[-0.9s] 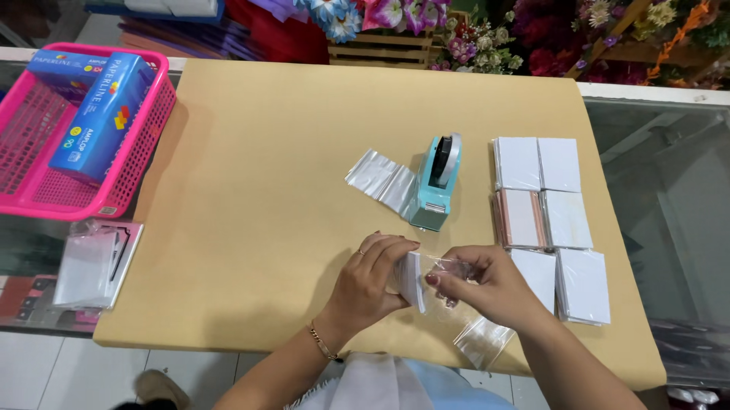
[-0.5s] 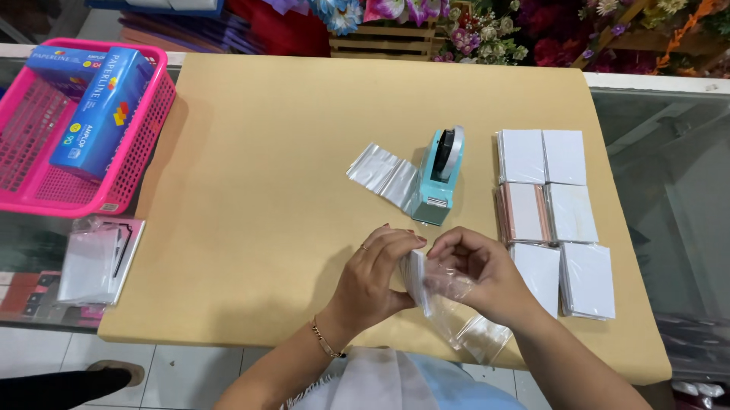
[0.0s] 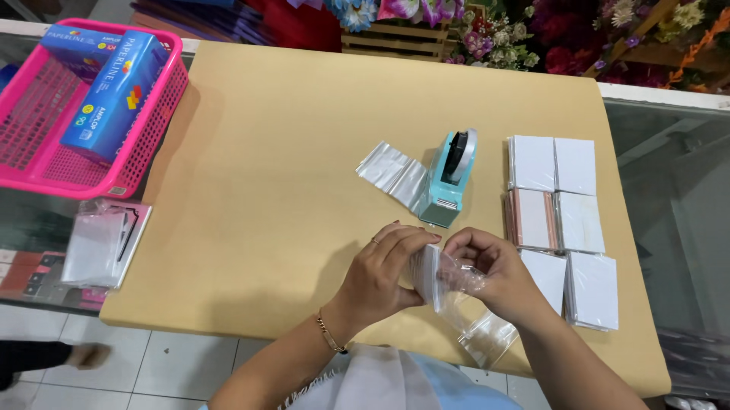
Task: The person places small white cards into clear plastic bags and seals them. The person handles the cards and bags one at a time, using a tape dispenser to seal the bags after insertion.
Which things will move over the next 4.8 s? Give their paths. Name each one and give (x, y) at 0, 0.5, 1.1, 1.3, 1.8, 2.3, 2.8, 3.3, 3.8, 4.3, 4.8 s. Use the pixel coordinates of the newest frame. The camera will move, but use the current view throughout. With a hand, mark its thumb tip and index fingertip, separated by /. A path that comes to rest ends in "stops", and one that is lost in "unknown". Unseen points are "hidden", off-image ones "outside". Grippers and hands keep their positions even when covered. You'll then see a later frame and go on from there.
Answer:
stack of white cards in a clear plastic bag: (430, 277) (431, 274) (432, 272) (431, 266) (430, 263) (424, 255) (420, 253) stops
left hand: (425, 281)/(438, 236) (433, 261)/(436, 238) (446, 288)/(443, 243) (450, 268)/(442, 238) (450, 291)/(438, 237) (440, 257)/(430, 229) (428, 249)/(426, 230) (441, 269)/(428, 227) (441, 259)/(421, 228) (435, 247)/(421, 224) (433, 254)/(432, 225)
right hand: (437, 277)/(443, 256) (441, 275)/(447, 252) (447, 271)/(453, 249) (446, 260)/(460, 250) (429, 287)/(439, 274) (445, 252)/(453, 247) (415, 288)/(425, 284) (418, 280)/(433, 281) (439, 258)/(426, 247) (445, 254)/(431, 243) (433, 250)/(440, 226)

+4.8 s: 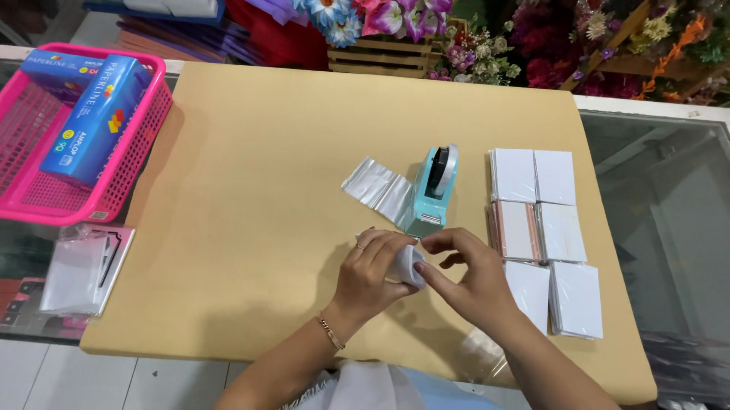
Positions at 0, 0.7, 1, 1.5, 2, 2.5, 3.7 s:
stack of white cards in a clear plastic bag: (407, 265) (412, 270) (402, 257) (406, 262) (397, 271) (402, 261) (374, 244)
left hand: (418, 270)/(415, 242) (421, 275)/(421, 244) (412, 264)/(408, 232) (405, 267)/(406, 253) (395, 255)/(399, 246) (399, 256)/(398, 244) (367, 243)/(360, 233)
right hand: (417, 267)/(424, 243) (423, 277)/(419, 232) (407, 275)/(423, 246) (423, 260)/(421, 242) (421, 259)/(409, 257) (423, 248)/(418, 239) (440, 229)/(439, 232)

